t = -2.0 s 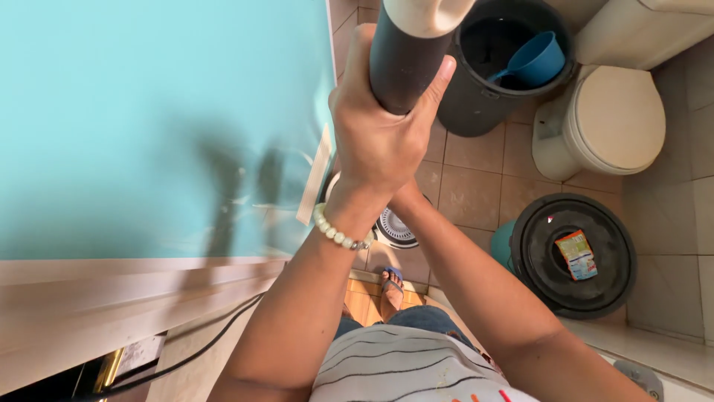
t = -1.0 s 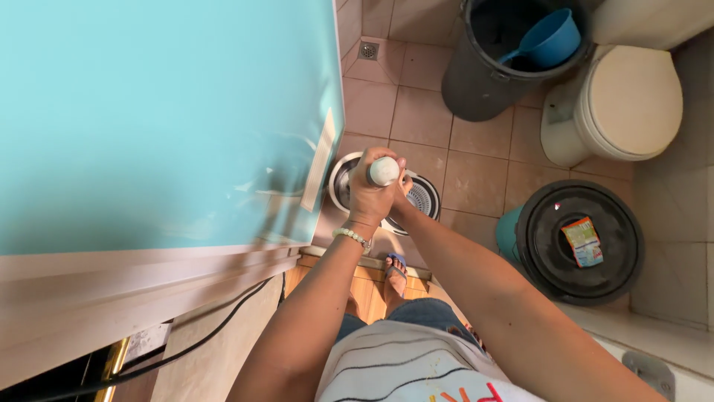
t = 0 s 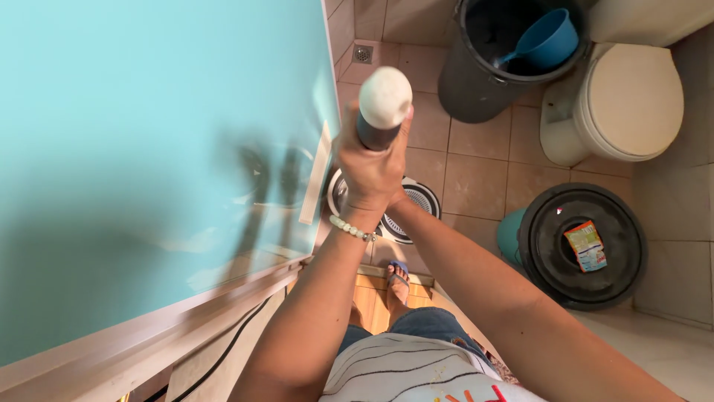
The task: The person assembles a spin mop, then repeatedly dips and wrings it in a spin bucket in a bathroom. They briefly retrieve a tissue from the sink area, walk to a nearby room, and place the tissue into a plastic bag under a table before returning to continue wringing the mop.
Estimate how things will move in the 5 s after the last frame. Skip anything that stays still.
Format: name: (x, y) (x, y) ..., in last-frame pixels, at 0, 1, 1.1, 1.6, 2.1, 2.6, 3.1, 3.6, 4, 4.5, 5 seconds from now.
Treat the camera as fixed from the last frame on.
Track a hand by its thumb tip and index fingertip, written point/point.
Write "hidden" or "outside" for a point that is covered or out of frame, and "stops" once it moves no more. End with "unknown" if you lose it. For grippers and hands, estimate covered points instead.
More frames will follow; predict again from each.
spin mop with black grip and steel pole: (377, 132) (350, 81) (360, 106) (372, 146) (410, 200) (355, 49) (366, 121) (371, 193) (376, 150) (346, 85) (369, 153)
left hand: (409, 113)/(383, 103) (412, 94)/(372, 88) (415, 100)/(352, 63) (394, 131)/(369, 125) (420, 203)/(416, 189) (422, 61)/(397, 63) (382, 109)/(357, 106) (389, 182)/(372, 183) (400, 167)/(378, 143) (379, 92)/(346, 88) (386, 141)/(363, 134)
right hand: (353, 162)/(352, 147) (321, 177)/(327, 133) (321, 181)/(325, 141) (348, 175)/(352, 153) (371, 200)/(379, 187) (341, 161)/(341, 137) (339, 160)/(338, 137) (349, 196)/(354, 181) (342, 190)/(352, 164) (318, 169)/(319, 135) (349, 157)/(356, 146)

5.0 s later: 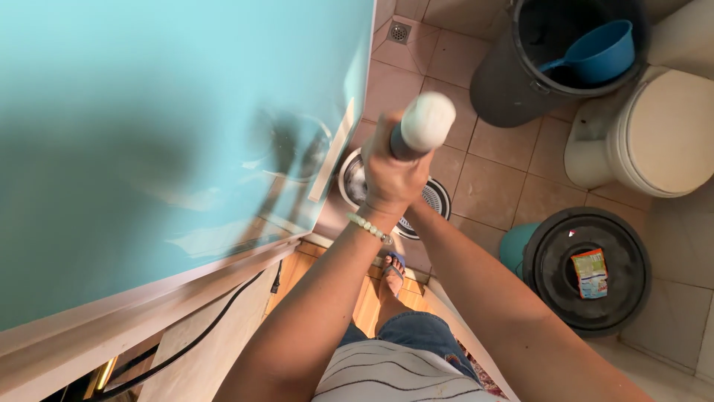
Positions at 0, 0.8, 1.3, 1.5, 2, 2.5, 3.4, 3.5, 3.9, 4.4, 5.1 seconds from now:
spin mop with black grip and steel pole: (408, 143) (474, 98) (479, 81) (464, 107) (404, 204) (420, 134) (410, 178) (409, 188) (418, 240) (472, 70) (411, 132)
left hand: (435, 135)/(412, 123) (518, 145)/(482, 123) (520, 101)/(489, 81) (495, 110)/(472, 87) (437, 191)/(417, 193) (483, 184)/(449, 148) (437, 172)/(420, 165) (440, 181)/(419, 178) (442, 234)/(436, 227) (540, 119)/(505, 82) (431, 129)/(410, 116)
right hand: (383, 143)/(391, 132) (383, 166)/(394, 165) (380, 159)/(386, 146) (388, 154)/(392, 139) (401, 180)/(389, 182) (382, 181)/(389, 159) (389, 175)/(388, 162) (395, 182)/(383, 177) (381, 210)/(390, 202) (372, 166)/(381, 143) (381, 134)/(394, 127)

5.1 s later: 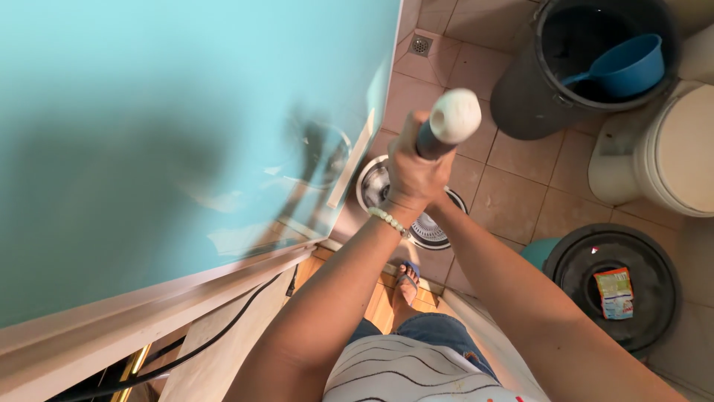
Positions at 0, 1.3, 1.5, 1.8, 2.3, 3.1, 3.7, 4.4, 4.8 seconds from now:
spin mop with black grip and steel pole: (435, 140) (482, 109) (500, 96) (490, 183) (519, 273) outside outside outside outside
left hand: (456, 137)/(436, 124) (551, 161)/(520, 116) (573, 155)/(518, 138) outside/(645, 139) outside unknown
right hand: (405, 142)/(417, 135) (419, 135)/(429, 120) (425, 143)/(444, 115) (453, 130)/(470, 105) unknown

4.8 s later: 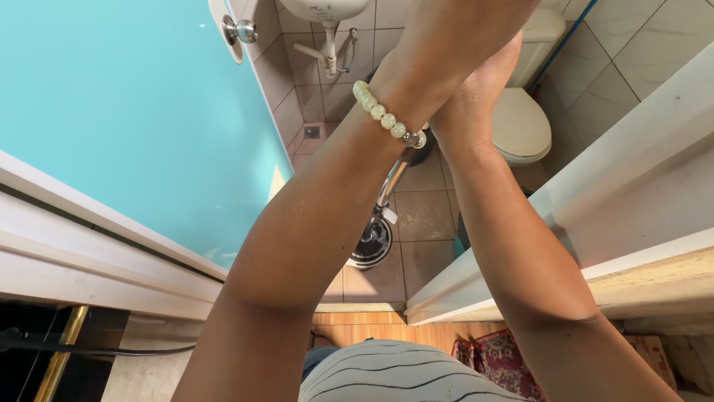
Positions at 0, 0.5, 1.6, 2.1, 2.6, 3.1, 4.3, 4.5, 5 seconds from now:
spin mop with black grip and steel pole: (402, 165) (382, 160) (376, 65) (390, 63) (342, 170) (376, 57) (343, 148) (346, 162) (305, 137)
left hand: outside/(489, 17) outside/(433, 27) (392, 52)/(377, 63) (394, 50)/(378, 48) (377, 33)/(368, 50) (384, 43)/(367, 55) (344, 137)/(328, 144) (345, 150)/(335, 153) (298, 130)/(293, 142)
right hand: (435, 27)/(452, 27) (377, 59)/(397, 40) (349, 124)/(357, 118) (348, 120)/(356, 114) (336, 85)/(343, 71) (349, 112)/(352, 107) (339, 179)/(340, 170) (345, 183)/(343, 175) (318, 170)/(317, 166)

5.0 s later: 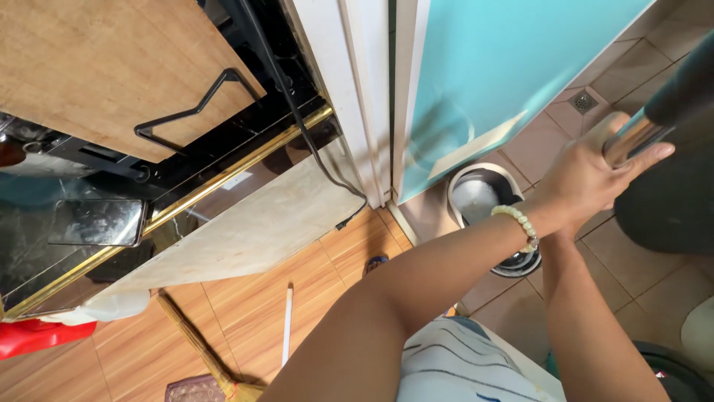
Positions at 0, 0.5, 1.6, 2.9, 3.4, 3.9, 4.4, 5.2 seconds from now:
spin mop with black grip and steel pole: (630, 140) (543, 145) hidden hidden hidden hidden hidden outside
smartphone: (98, 222) (98, 222) (85, 216) (121, 227) (113, 221) (107, 227) stops
left hand: (675, 150)/(633, 148) (388, 149)/(376, 122) (134, 183)/(84, 195) (144, 191)/(96, 181) (91, 238)/(92, 217) (111, 244)/(119, 231) (150, 217)/(167, 204) outside
right hand: (575, 169)/(578, 164) (510, 153)/(542, 158) (236, 171)/(226, 148) (236, 167)/(236, 153) (235, 167)/(237, 154) (235, 167)/(237, 154) (243, 167)/(244, 150) (700, 150)/(710, 131)

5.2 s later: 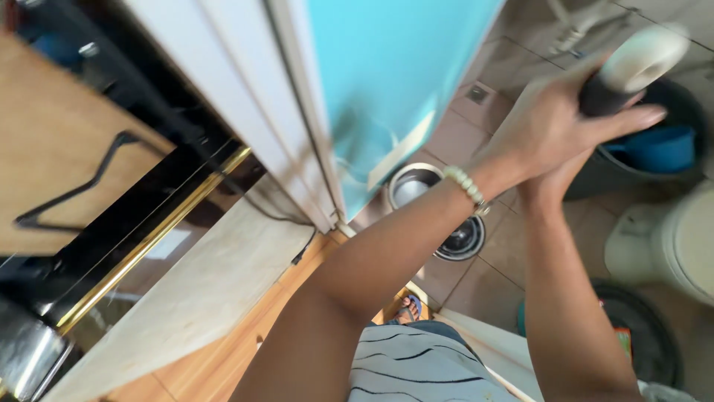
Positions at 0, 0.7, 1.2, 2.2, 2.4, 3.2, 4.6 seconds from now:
spin mop with black grip and steel pole: (602, 95) (646, 116) (640, 128) (627, 149) (569, 175) (631, 132) (632, 118)
left hand: (650, 117)/(627, 72) (697, 119)/(670, 99) outside outside/(677, 135) outside outside/(691, 118) (711, 128)/(687, 118)
right hand: (565, 108)/(567, 92) (558, 149)/(566, 145) (622, 129)/(638, 128) (522, 187)/(527, 188) (576, 162)/(583, 163) (553, 160)/(558, 162) (531, 176)/(524, 174)

